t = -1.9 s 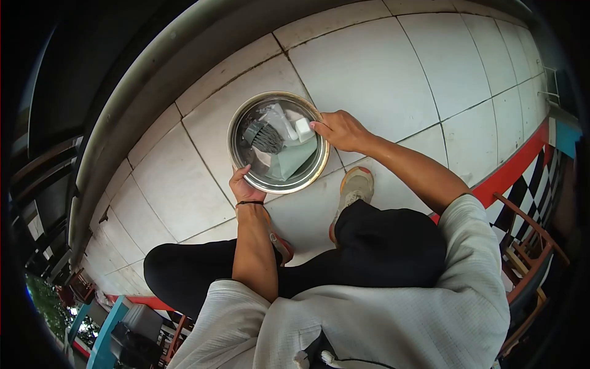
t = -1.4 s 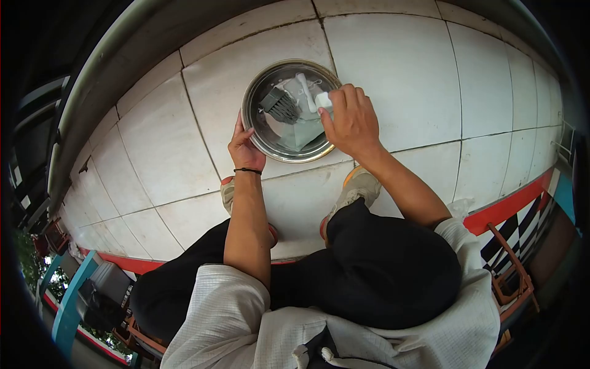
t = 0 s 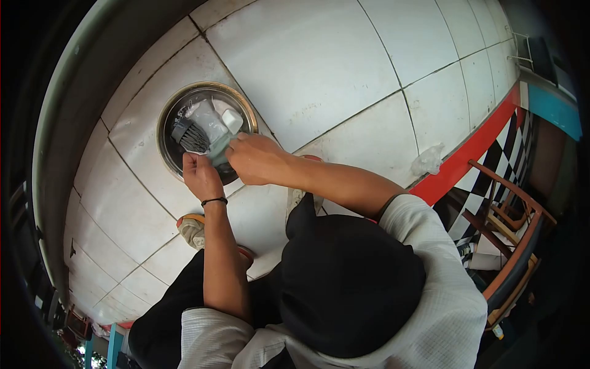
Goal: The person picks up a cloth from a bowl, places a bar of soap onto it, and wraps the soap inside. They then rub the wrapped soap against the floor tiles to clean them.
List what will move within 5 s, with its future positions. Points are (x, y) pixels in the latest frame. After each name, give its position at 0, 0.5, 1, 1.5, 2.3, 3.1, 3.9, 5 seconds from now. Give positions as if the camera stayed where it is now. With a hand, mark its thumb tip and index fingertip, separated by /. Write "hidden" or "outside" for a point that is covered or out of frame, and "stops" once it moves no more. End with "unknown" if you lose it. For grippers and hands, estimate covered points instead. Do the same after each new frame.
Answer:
pale green cloth: (219, 148) (214, 156) (212, 156) (209, 155) (209, 154) (195, 155) (194, 151) (214, 139)
left hand: (202, 155)/(203, 161) (193, 160)/(193, 153) (193, 161)/(194, 156) (196, 161)/(194, 154) (197, 161)/(195, 153) (184, 160)/(178, 149) (176, 158)/(168, 140) (203, 163)/(198, 155)
right hand: (241, 164)/(240, 159) (282, 100)/(281, 119) (333, 57)/(362, 42) (337, 30)/(366, 22) (290, 52)/(303, 32) (291, 82)/(288, 104) (292, 81)/(302, 61) (214, 135)/(240, 128)

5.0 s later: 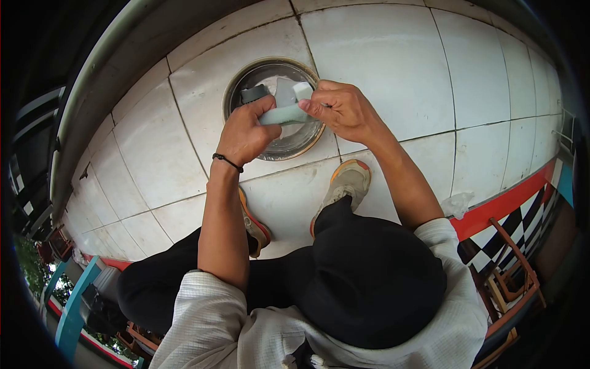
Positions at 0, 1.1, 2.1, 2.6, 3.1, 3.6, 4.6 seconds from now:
pale green cloth: (285, 114) (402, 52) (416, 76) (412, 32) (380, 82) stops
left hand: (274, 130)/(270, 122) (384, 37)/(371, 38) (350, 72)/(343, 65) (376, 28)/(370, 23) (372, 158)/(367, 144) (304, 105)/(288, 81) (281, 80)/(297, 85)
right hand: (300, 108)/(320, 112) (445, 45)/(443, 72) (467, 70)/(460, 91) (476, 56)/(463, 58) (423, 96)/(427, 99) (393, 75)/(400, 73) (402, 80)/(402, 78)

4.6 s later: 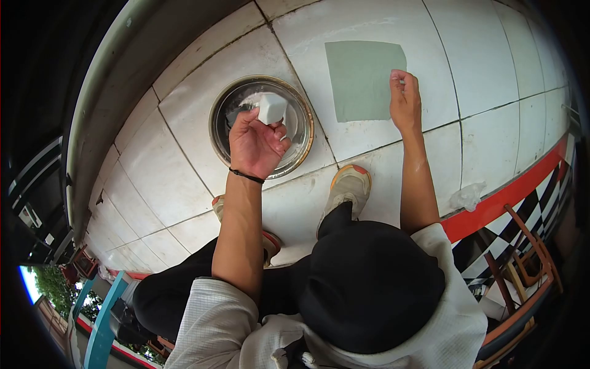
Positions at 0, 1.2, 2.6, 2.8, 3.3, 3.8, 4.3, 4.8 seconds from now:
white bar of soap: (272, 109) (393, 52) (350, 43) (357, 44) (336, 40) stops
left hand: (253, 108)/(271, 109) (378, 60)/(400, 49) (343, 46)/(357, 48) (352, 51)/(357, 54) (341, 79)/(310, 68) (339, 73)/(309, 61) (338, 67)/(322, 60) (348, 114)/(338, 115)
right hand: (391, 77)/(392, 73) (391, 64)/(401, 57) (348, 46)/(361, 49) (356, 43)/(364, 48) (341, 45)/(336, 29) (334, 43)/(330, 27) (401, 67)/(424, 67) (391, 104)/(399, 109)

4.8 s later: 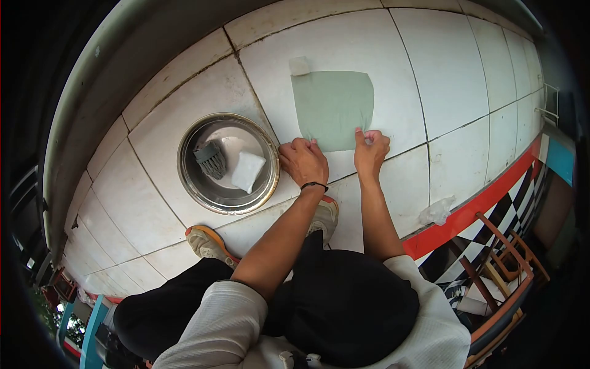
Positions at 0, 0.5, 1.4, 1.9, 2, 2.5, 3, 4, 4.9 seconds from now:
pale green cloth: (333, 109) (336, 105) (341, 131) (382, 149) (385, 142) (340, 116) (345, 140) (319, 102) (381, 154)
white bar of soap: (300, 65) (300, 65) (300, 65) (334, 99) (334, 100) (319, 103) (314, 102) (305, 100) (371, 123)
left hand: (314, 146)/(304, 147) (329, 144)/(318, 143) (370, 183)/(377, 171) (324, 121)/(319, 87) (320, 116)/(317, 82) (342, 134)/(321, 118) (342, 103)/(333, 102) (370, 149)/(354, 121) (359, 162)/(350, 142)
right hand: (357, 133)/(365, 138) (339, 116)/(324, 117) (348, 129)/(345, 118) (381, 126)/(377, 121) (368, 127)/(369, 124) (329, 114)/(338, 101) (327, 121)/(333, 109) (332, 119)/(334, 113) (378, 134)/(370, 130)

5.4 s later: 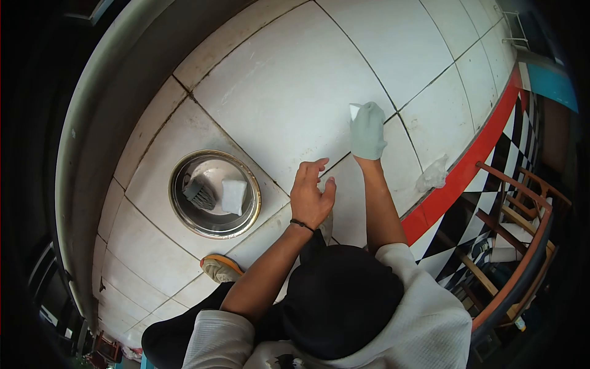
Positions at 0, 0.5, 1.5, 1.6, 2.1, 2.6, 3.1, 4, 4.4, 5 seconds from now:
pale green cloth: (368, 131) (391, 129) (383, 120) (372, 128) (372, 122) (359, 138) (340, 145) (370, 139) (368, 151) (356, 163)
white bar of soap: (355, 111) hidden hidden hidden hidden hidden (327, 127) (344, 104) (356, 117) (346, 117)
left hand: (330, 180)/(327, 161) (317, 193)/(308, 169) (366, 151)/(364, 138) (346, 165)/(342, 152) (372, 132)/(368, 126) (371, 150)/(354, 138) (367, 173)/(375, 165) (362, 137)/(353, 126) (364, 148)/(333, 119) (327, 151)/(325, 142)
right hand: (353, 118)/(357, 108) (388, 121)/(394, 117) (381, 128)/(393, 121) (373, 138)/(384, 128) (366, 136)/(369, 134) (348, 146)/(359, 139) (317, 153)/(328, 137) (338, 150)/(347, 127) (351, 151)/(357, 122) (360, 146)/(341, 126)

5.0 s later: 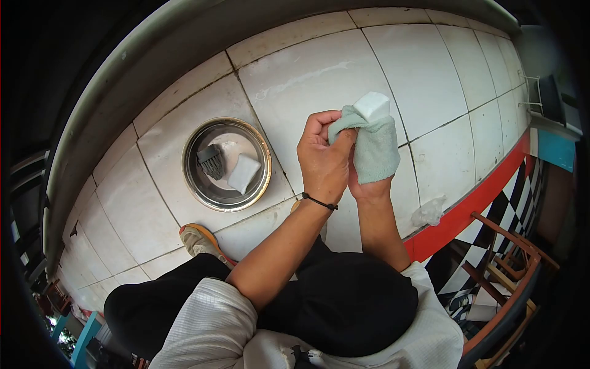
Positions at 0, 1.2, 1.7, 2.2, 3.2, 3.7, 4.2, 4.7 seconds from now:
pale green cloth: (373, 145) (365, 119) (323, 116) (334, 122) (341, 125) (343, 125) (337, 127) (329, 126)
white bar of soap: (372, 106) (347, 84) (323, 91) (329, 108) (348, 111) (343, 108) (335, 105) (329, 104)
left hand: (353, 126)/(352, 120) (339, 97)/(347, 85) (320, 106)/(321, 92) (321, 119)/(329, 105) (341, 126)/(336, 116) (341, 125)/(325, 111) (333, 123)/(307, 110) (329, 122)/(303, 112)
right hand: (379, 132)/(366, 115) (339, 123)/(362, 98) (360, 131)/(365, 117) (349, 121)/(352, 110) (360, 122)/(345, 110) (349, 119)/(342, 111) (350, 112)/(340, 102) (344, 114)/(334, 105)

